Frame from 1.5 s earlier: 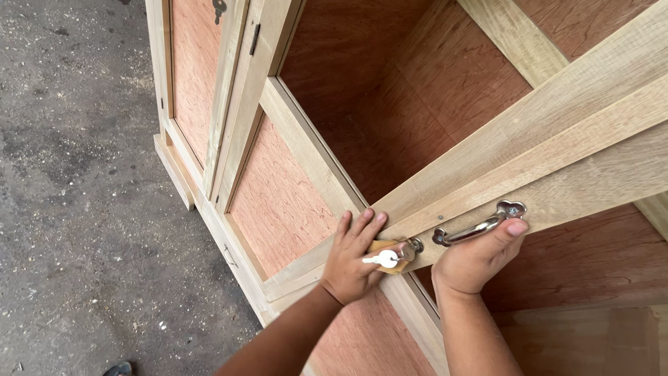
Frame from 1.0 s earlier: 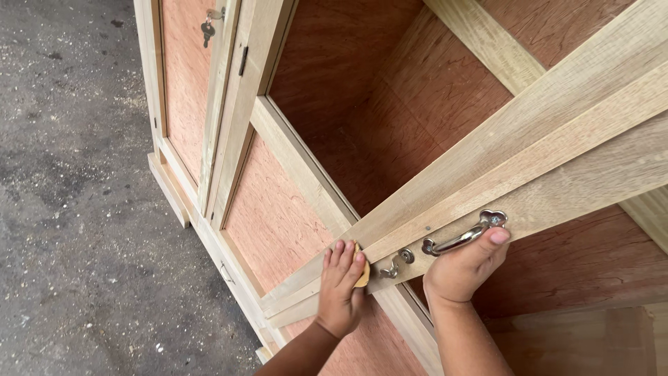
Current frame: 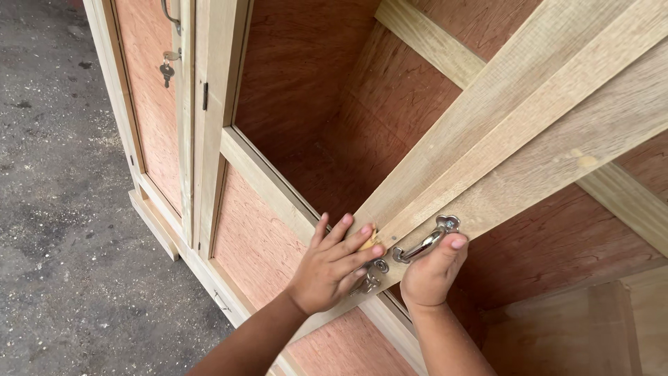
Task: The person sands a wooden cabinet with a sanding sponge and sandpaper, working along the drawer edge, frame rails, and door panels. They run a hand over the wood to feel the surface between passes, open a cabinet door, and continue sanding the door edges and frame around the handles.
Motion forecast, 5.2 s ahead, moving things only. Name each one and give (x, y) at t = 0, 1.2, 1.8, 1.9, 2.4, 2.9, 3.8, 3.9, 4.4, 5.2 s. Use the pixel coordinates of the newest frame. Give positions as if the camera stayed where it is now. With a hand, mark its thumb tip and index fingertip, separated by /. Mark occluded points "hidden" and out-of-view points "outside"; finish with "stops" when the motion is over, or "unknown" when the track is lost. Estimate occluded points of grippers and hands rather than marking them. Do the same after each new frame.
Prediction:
yellow and dark gray sandpaper: (368, 242) (421, 161) (475, 144) (588, 42) outside outside (452, 168) (450, 167) hidden hidden
left hand: (358, 273)/(378, 253) (418, 209)/(431, 177) (483, 194)/(534, 177) (575, 125)/outside (517, 182)/(601, 159) outside (480, 177)/(535, 136) (474, 179)/(529, 142) unknown
right hand: (462, 241)/(426, 219) (443, 239)/(420, 217) (453, 246)/(432, 217) (473, 241)/(450, 213) (565, 221)/(510, 189) (646, 130)/(585, 125) (575, 172)/(523, 154) (574, 175)/(518, 159) (590, 170)/(532, 154) (564, 176)/(511, 167)

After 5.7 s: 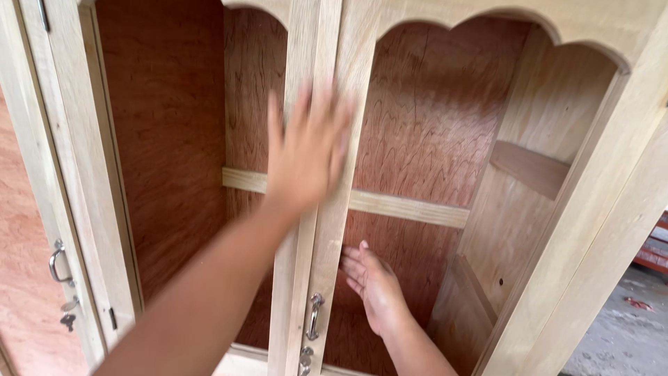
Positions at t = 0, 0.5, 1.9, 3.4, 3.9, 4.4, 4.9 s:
yellow and dark gray sandpaper: hidden (311, 238) hidden outside (369, 333) (349, 338) (331, 359)
left hand: (343, 146)/(350, 106) (325, 251)/(332, 223) (352, 138)/(368, 99) (267, 336)/(272, 349) (294, 283)/(320, 292) (290, 287)/(314, 298) (278, 284)/(304, 290)
right hand: (365, 245)/(347, 250) (361, 264)/(348, 263) (371, 258)/(347, 260) outside/(316, 370) (400, 339)/(377, 301) (346, 328)/(350, 327) (335, 340)/(336, 336)

